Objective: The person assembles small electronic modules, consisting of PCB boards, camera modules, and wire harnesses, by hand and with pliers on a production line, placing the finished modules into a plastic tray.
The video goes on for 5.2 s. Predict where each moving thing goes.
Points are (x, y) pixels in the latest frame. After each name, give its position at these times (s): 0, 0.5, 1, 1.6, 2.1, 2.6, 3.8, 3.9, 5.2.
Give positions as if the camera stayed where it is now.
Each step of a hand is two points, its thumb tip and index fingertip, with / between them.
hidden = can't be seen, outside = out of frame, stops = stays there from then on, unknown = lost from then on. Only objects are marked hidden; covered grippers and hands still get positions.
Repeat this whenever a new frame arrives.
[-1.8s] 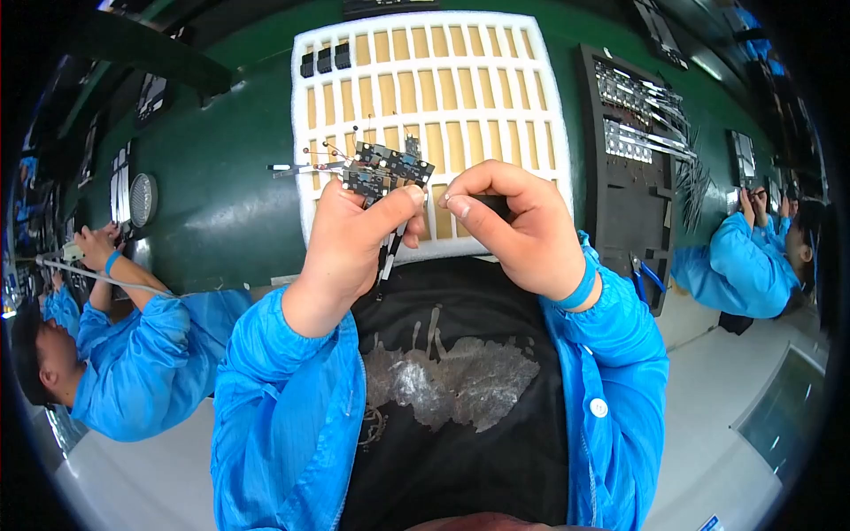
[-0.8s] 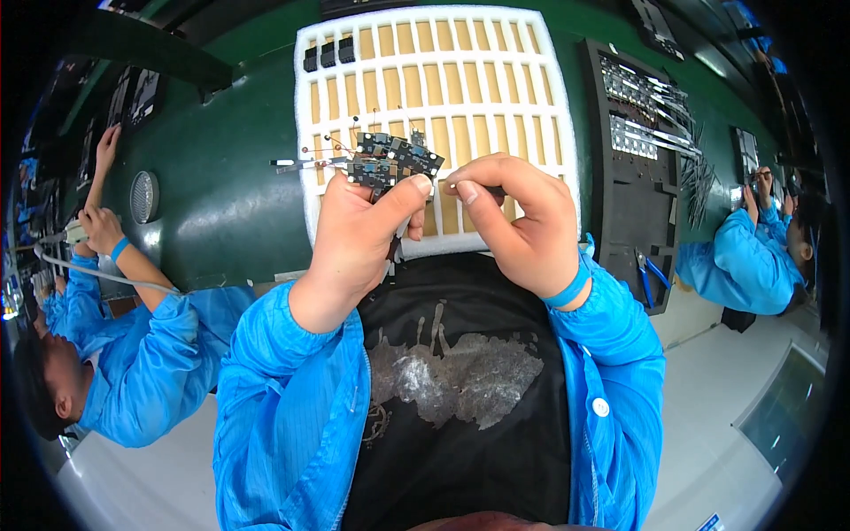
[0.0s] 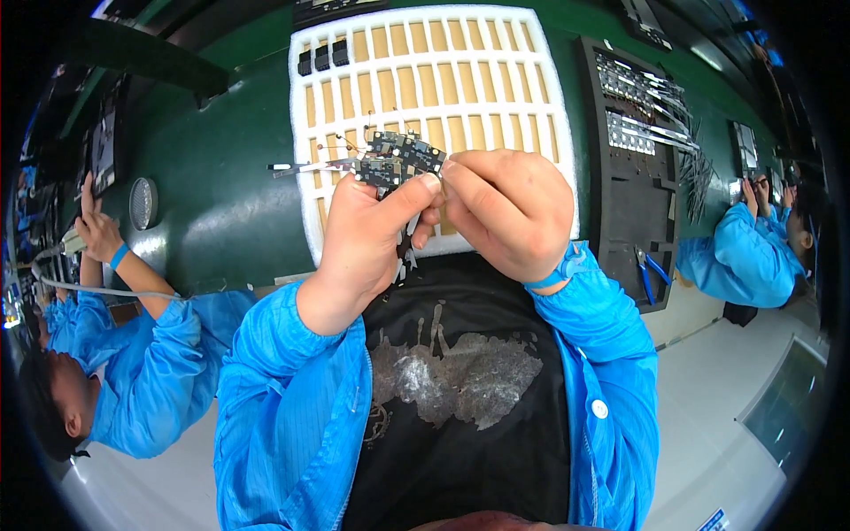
bunch of circuit boards with wires: (397, 161) (391, 166) (390, 163) (391, 165) (392, 161) (373, 168) (373, 182) (374, 183) (386, 165)
small black module: (458, 210) (439, 220) (483, 191) (484, 185) (484, 191) hidden hidden hidden hidden
left hand: (431, 176)/(436, 179) (425, 184)/(428, 187) (424, 182)/(424, 188) (423, 178)/(427, 191) (418, 172)/(427, 182) (409, 171)/(417, 175) (415, 190)/(410, 179) (416, 190)/(410, 179) (432, 182)/(432, 183)
right hand: (460, 199)/(454, 173) (452, 199)/(444, 194) (454, 195)/(445, 190) (458, 184)/(452, 175) (455, 187)/(452, 180) (462, 183)/(458, 175) (458, 200)/(456, 198) stops

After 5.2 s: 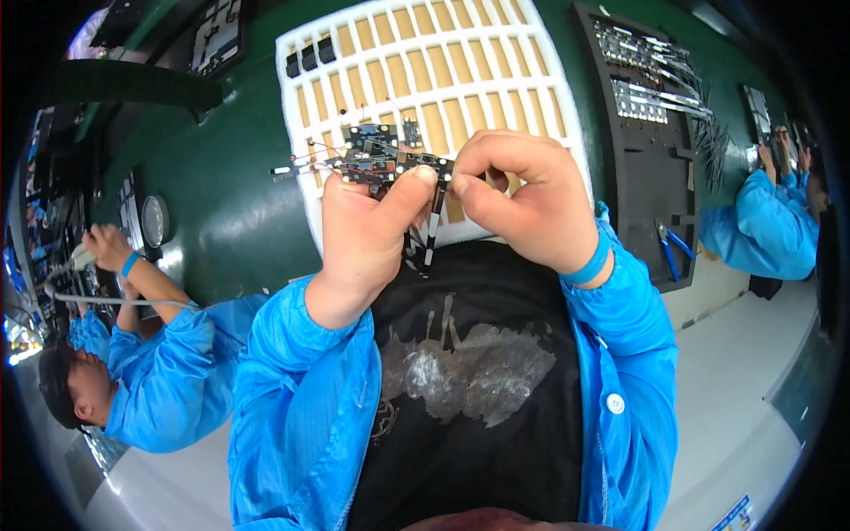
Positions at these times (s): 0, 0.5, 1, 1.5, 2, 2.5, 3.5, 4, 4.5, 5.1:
bunch of circuit boards with wires: (377, 155) (366, 163) (288, 177) (201, 209) (300, 183) (331, 191) (326, 200) (331, 199) stops
circuit board with ribbon cable: hidden (428, 179) (427, 156) (446, 104) (424, 112) hidden hidden hidden hidden hidden
small black module: hidden (477, 182) (457, 215) (452, 150) (446, 158) stops
left hand: (427, 168)/(427, 169) (402, 186)/(407, 185) (318, 199)/(328, 187) (220, 205)/(236, 191) (299, 222)/(345, 165) (337, 213)/(369, 224) (323, 210)/(370, 203) (330, 205)/(372, 202) stops
right hand: (460, 192)/(460, 182) (445, 205)/(451, 195) (440, 186)/(436, 193) (450, 127)/(458, 134) (433, 150)/(433, 130) (367, 200)/(362, 181) (329, 57)/(353, 43) (338, 58)/(368, 45) (336, 54)/(367, 45) (334, 39)/(362, 24)

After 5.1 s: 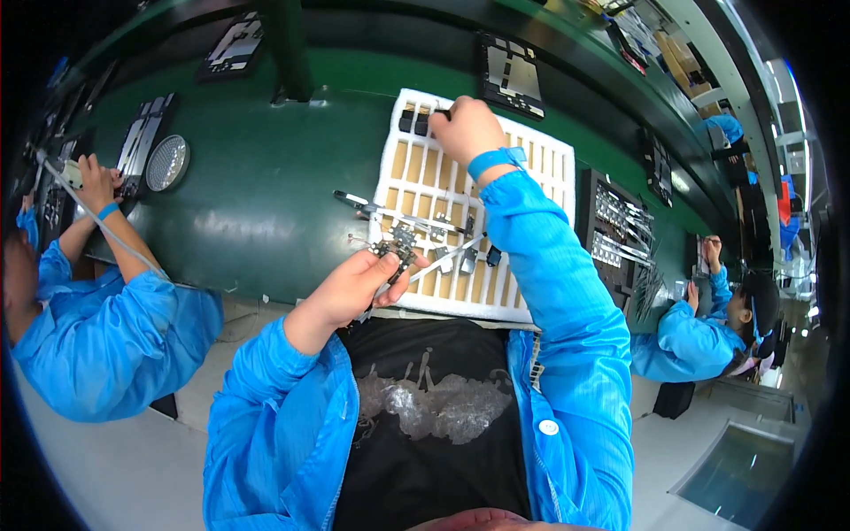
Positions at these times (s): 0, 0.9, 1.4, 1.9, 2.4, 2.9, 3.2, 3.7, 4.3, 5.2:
bunch of circuit boards with wires: (397, 247) (397, 247) (396, 244) (397, 243) (361, 235) (340, 238) (337, 235) (362, 237) (383, 241) (471, 251)
circuit board with ribbon cable: hidden hidden (493, 213) (492, 215) (534, 187) (502, 31) (469, 44) (461, 37) (461, 37) hidden
small black module: (494, 256) (494, 256) (494, 256) (494, 256) (518, 209) (489, 39) hidden hidden hidden hidden
small black module: hidden (423, 125) (424, 126) (424, 126) (424, 126) (424, 126) (424, 126) (426, 129) (477, 167) hidden
left hand: (397, 249)/(424, 264) (396, 247)/(425, 263) (393, 248)/(424, 262) (393, 242)/(423, 261) (356, 241)/(392, 253) (332, 242)/(368, 251) (329, 240)/(365, 248) (354, 244)/(390, 255) (376, 247)/(415, 257) (482, 263)/(493, 273)
right hand: (436, 116)/(454, 116) (426, 132)/(425, 118) (438, 139)/(443, 111) (494, 225)/(513, 220) (523, 193)/(525, 193) (501, 28)/(493, 32) (481, 57)/(474, 60) (431, 138)/(429, 120) (461, 172)/(459, 166) (510, 279)/(516, 272)

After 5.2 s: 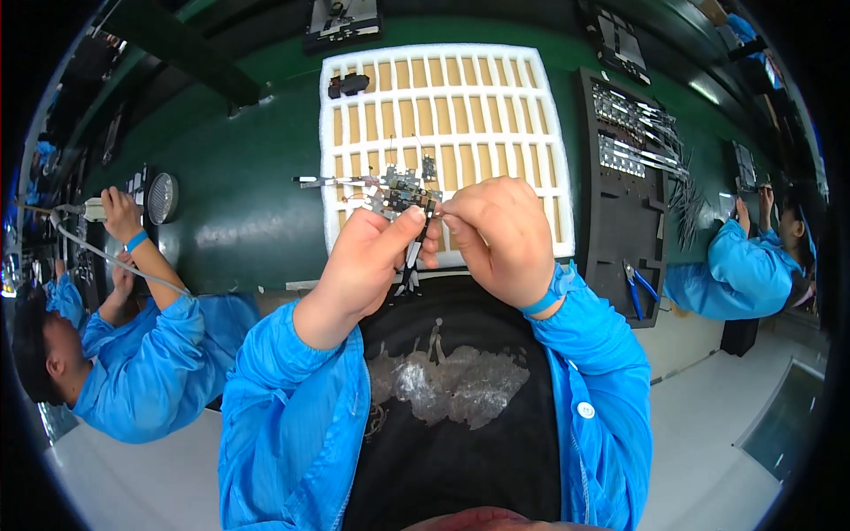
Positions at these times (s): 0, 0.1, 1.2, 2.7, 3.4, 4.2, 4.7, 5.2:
bunch of circuit boards with wires: (402, 194) (405, 193) (399, 187) (392, 193) (391, 200) (398, 196) (386, 195) (320, 187)
circuit board with ribbon cable: hidden hidden hidden hidden hidden hidden (452, 210) (432, 190)
left hand: (417, 205)/(441, 214) (425, 206)/(448, 216) (407, 200)/(433, 210) (422, 218)/(428, 204) (426, 220)/(430, 211) (429, 220)/(435, 221) (411, 211)/(423, 207) (344, 189)/(361, 191)
right hand: (457, 216)/(454, 206) (462, 229)/(450, 203) (448, 225)/(446, 220) (453, 225)/(457, 219) (454, 227)/(464, 223) (466, 231)/(472, 223) (458, 224)/(462, 222) (458, 204)/(456, 200)

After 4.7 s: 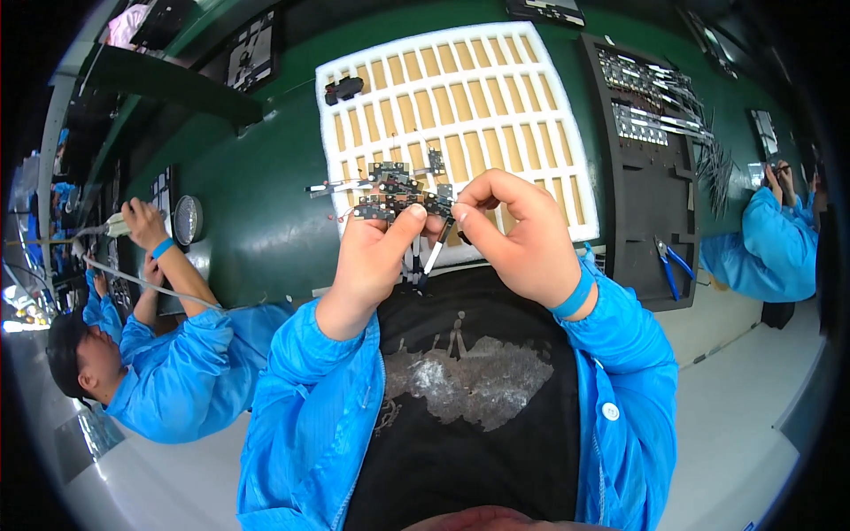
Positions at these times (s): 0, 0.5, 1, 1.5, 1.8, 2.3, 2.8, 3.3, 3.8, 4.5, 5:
bunch of circuit boards with wires: (389, 192) (322, 193) (232, 206) (289, 194) (334, 223) (333, 229) (334, 221) (337, 222) (338, 222) (343, 216) (342, 226)
circuit board with ribbon cable: (440, 202) (408, 184) (446, 151) (427, 162) (427, 162) (427, 162) (427, 162) (419, 173) outside outside outside
small black module: (481, 221) (470, 223) (495, 191) (495, 209) (495, 219) (495, 219) (495, 219) (494, 204) outside hidden hidden
small black module: (349, 88) (349, 88) (349, 88) (349, 88) (349, 88) (349, 88) (349, 88) (349, 88) (349, 88) (349, 88) (334, 110)
white slotted foam tray: (453, 138) (453, 138) (453, 138) (453, 138) (469, 139) (448, 160) (439, 154) stops
left hand: (416, 206)/(429, 201) (346, 192)/(363, 191) (240, 203)/(254, 198) (291, 201)/(316, 201) (342, 229)/(365, 234) (342, 233)/(363, 237) (342, 228)/(363, 235) (346, 229)/(366, 234) (348, 229)/(369, 234) (343, 222)/(368, 228) (335, 229)/(369, 235)
right hand: (463, 214)/(467, 212) (461, 193)/(459, 190) (484, 158)/(487, 161) (463, 123)/(481, 112) (537, 73)/(554, 54) (552, 141)/(563, 137) (502, 201)/(508, 174) (483, 182)/(497, 186) outside (383, 50)/(383, 35) (356, 113)/(342, 106)

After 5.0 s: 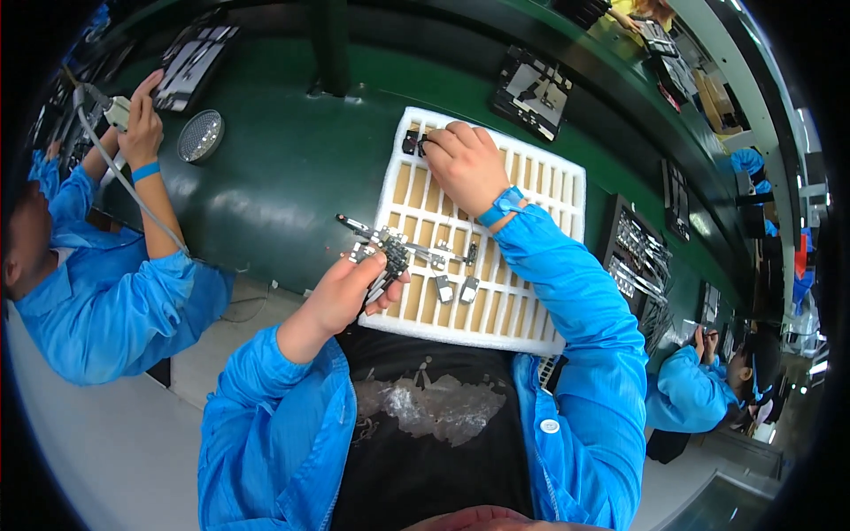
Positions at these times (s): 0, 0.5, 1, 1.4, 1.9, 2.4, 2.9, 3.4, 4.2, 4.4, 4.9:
bunch of circuit boards with wires: (385, 252) (384, 245) (411, 255) (428, 258) (444, 265) (441, 266) (446, 269) (441, 274) (437, 278) (440, 277) (428, 274)
small black module: (425, 145) (491, 194) (528, 260) (530, 306) (536, 317) (532, 313) (530, 311) (521, 311) (525, 309) (520, 306) (517, 306)
left hand: (380, 252)/(404, 272) (396, 258)/(411, 267) (429, 272)/(445, 278) (450, 275)/(462, 276) (461, 288)/(466, 272) (461, 291)/(465, 273) (465, 294)/(469, 282) (461, 298)/(464, 283) (455, 299)/(451, 270) (456, 297)/(452, 273) (445, 291)/(442, 266)
right hand: (438, 159)/(432, 146) (480, 193)/(471, 186) (495, 254)/(489, 241) (487, 305)/(484, 293) (488, 313)/(485, 306) (483, 312)/(484, 305) (484, 314)/(485, 304) (485, 315)/(485, 308) (477, 314)/(479, 305) (473, 307)/(475, 303) (475, 303)/(479, 300)

